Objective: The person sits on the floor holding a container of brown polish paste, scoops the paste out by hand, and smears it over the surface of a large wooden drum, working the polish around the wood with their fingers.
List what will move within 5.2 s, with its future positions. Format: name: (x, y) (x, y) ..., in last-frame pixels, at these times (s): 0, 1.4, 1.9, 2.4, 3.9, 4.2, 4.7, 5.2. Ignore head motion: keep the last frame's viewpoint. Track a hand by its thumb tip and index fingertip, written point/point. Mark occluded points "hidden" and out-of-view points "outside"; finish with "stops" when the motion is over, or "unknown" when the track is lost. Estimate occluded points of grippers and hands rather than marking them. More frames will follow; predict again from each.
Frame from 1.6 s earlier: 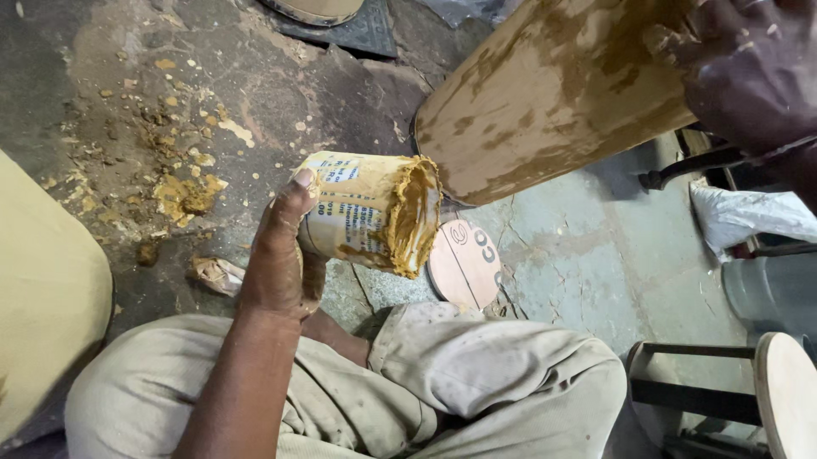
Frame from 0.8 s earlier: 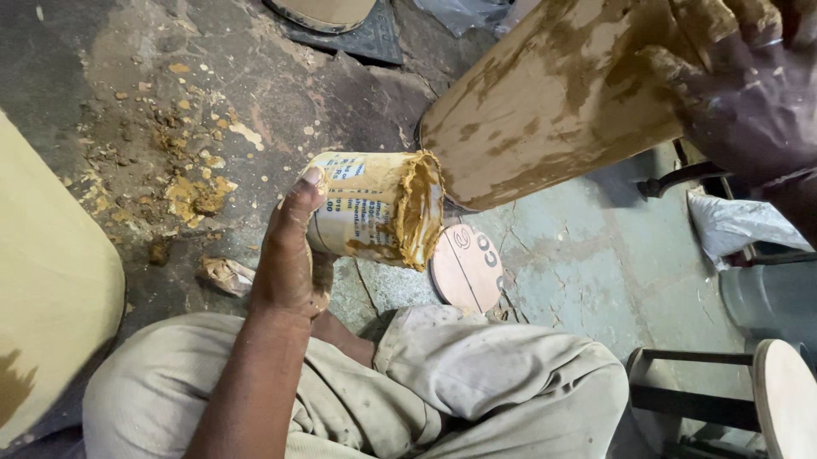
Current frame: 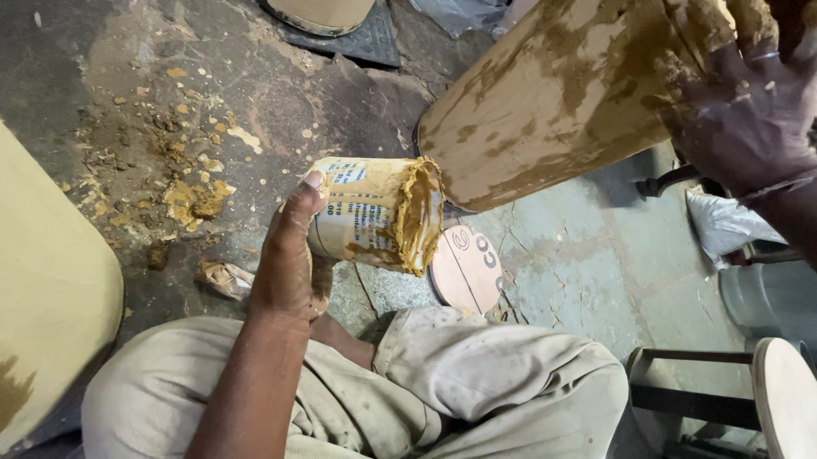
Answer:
left hand: (305, 186)/(330, 173) (313, 184)/(337, 173) (318, 189)/(348, 174) stops
right hand: (669, 108)/(678, 69) (682, 56)/(694, 29) (676, 61)/(694, 35) (687, 60)/(705, 28) (664, 41)/(671, 36) (690, 34)/(693, 23) (673, 72)/(681, 56) (654, 68)/(678, 29)

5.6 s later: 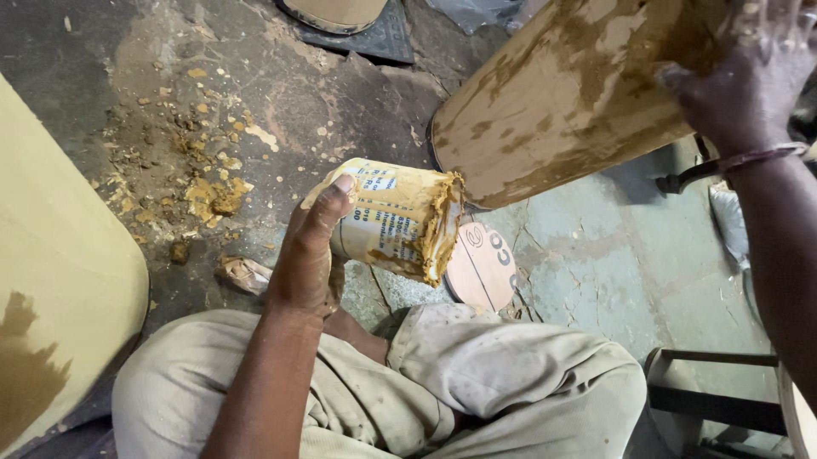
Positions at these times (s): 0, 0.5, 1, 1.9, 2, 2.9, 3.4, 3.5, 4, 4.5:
open plastic tub of brown polish paste: (393, 221) (385, 220) (365, 199) (362, 222) (358, 220) (345, 219) (359, 218) (363, 221) (378, 230) (386, 232)
left hand: (337, 188)/(364, 174) (329, 188)/(353, 173) (288, 183)/(320, 160) (329, 234)/(321, 153) (324, 233)/(318, 155) (295, 200)/(318, 196) (299, 206)/(325, 185) (311, 217)/(321, 178) (350, 244)/(334, 168) (353, 248)/(340, 170)
right hand: (675, 74)/(744, 3) (691, 91)/(756, 18) (541, 243)/(555, 203) (394, 261)/(383, 236) (388, 246)/(379, 228) (404, 208)/(407, 212) (464, 254)/(452, 223) (448, 275)/(430, 251) (418, 271)/(405, 256) (417, 263)/(407, 251)

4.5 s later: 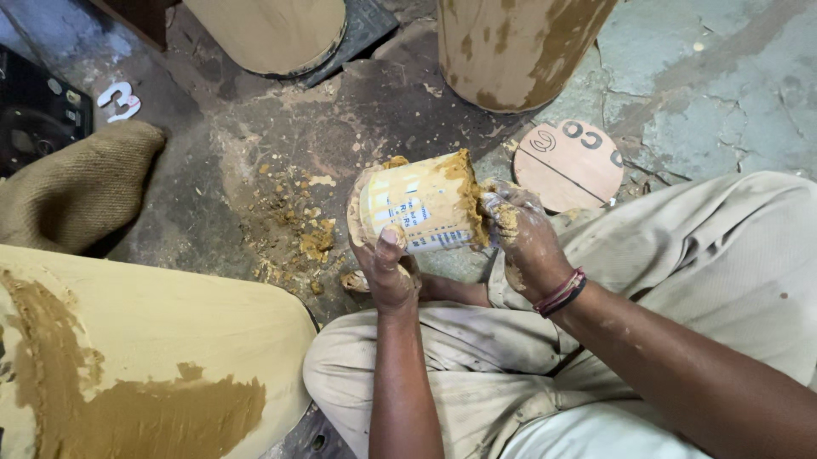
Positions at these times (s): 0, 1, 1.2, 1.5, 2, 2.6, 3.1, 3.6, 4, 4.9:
open plastic tub of brown polish paste: (423, 204) (372, 193) (375, 192) (382, 189) (358, 208) (374, 196) (388, 194) (392, 194) (391, 194) (403, 189)
left hand: (390, 236)/(369, 176) (318, 230)/(328, 197) (317, 226)/(334, 199) (332, 223)/(343, 189) (306, 243)/(315, 219) (322, 221)/(336, 193) (331, 219)/(350, 188) (334, 216)/(355, 187) (332, 215)/(356, 180) (339, 208)/(364, 178)
right hand: (488, 205)/(478, 198) (608, 108)/(597, 99) (637, 93)/(606, 81) (619, 37)/(579, 23) (466, 325)/(428, 300) outside outside outside outside outside

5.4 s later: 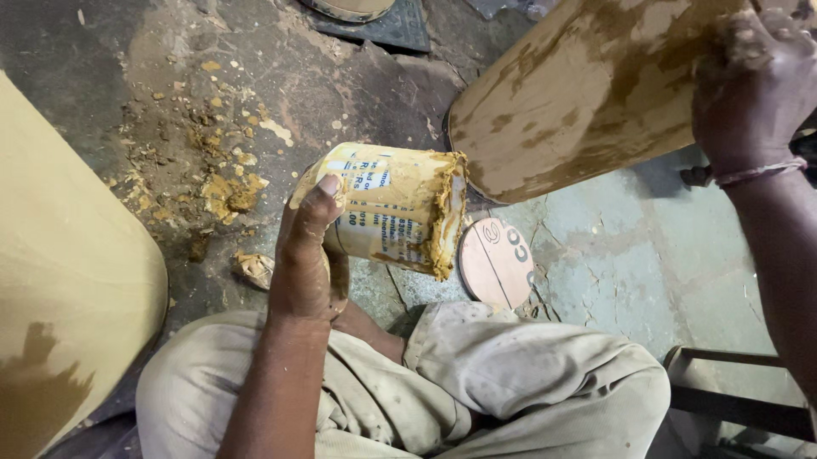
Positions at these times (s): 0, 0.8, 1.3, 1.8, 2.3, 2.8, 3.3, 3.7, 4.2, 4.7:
right hand: (721, 72)/(724, 55) (728, 115)/(716, 94) (693, 101)/(688, 77) (702, 108)/(713, 103) (729, 95)/(725, 91) (703, 97)/(716, 84) (708, 88)/(708, 83) (719, 93)/(720, 86) (688, 109)/(700, 104) (709, 91)/(718, 82)

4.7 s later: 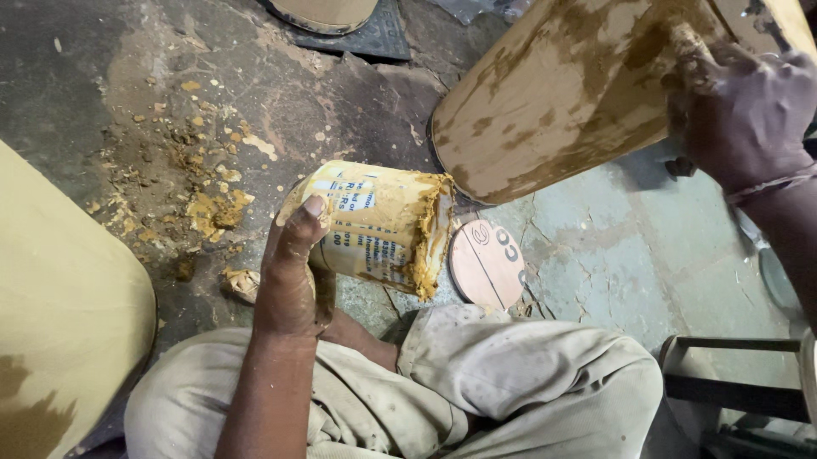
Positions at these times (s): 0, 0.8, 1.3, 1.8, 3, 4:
open plastic tub of brown polish paste: (379, 227) (381, 228) (381, 229) (366, 231) (351, 225) (356, 258)
left hand: (312, 207)/(333, 179) (313, 202)/(337, 185) (312, 211)/(333, 183) (304, 214)/(328, 183) (256, 211)/(298, 178) (289, 234)/(323, 204)
right hand: (682, 84)/(690, 75) (682, 102)/(696, 101) (668, 115)/(662, 99) (629, 128)/(635, 113) (483, 304)/(473, 266) (404, 359)/(397, 328)

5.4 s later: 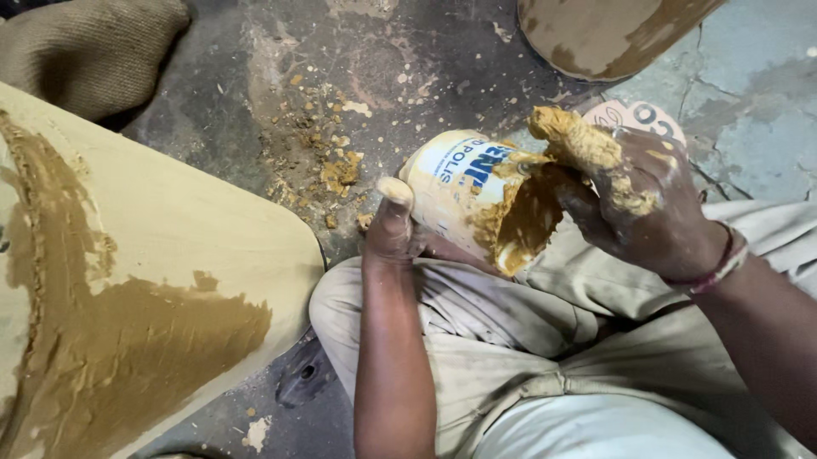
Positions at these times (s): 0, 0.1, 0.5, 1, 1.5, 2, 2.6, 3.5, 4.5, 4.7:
open plastic tub of brown polish paste: (480, 198) (483, 190) (464, 162) (472, 155) (476, 161) (477, 181) (475, 176) (485, 176) stops
left hand: (403, 193)/(437, 152) (417, 185)/(431, 144) (423, 183)/(417, 119) (428, 178)/(424, 119) (431, 179)/(428, 120) (437, 196)/(429, 136) (430, 191)/(425, 138) (438, 185)/(448, 127) (436, 188)/(441, 135) (423, 173)/(444, 142)
right hand: (556, 181)/(559, 142) (566, 167)/(570, 128) (534, 189)/(516, 172) (538, 167)/(522, 151) (543, 150)/(530, 155) (524, 192)/(508, 173) (529, 172)/(511, 171) (553, 166)/(534, 153) (531, 175)/(527, 167) (551, 175)/(544, 151)

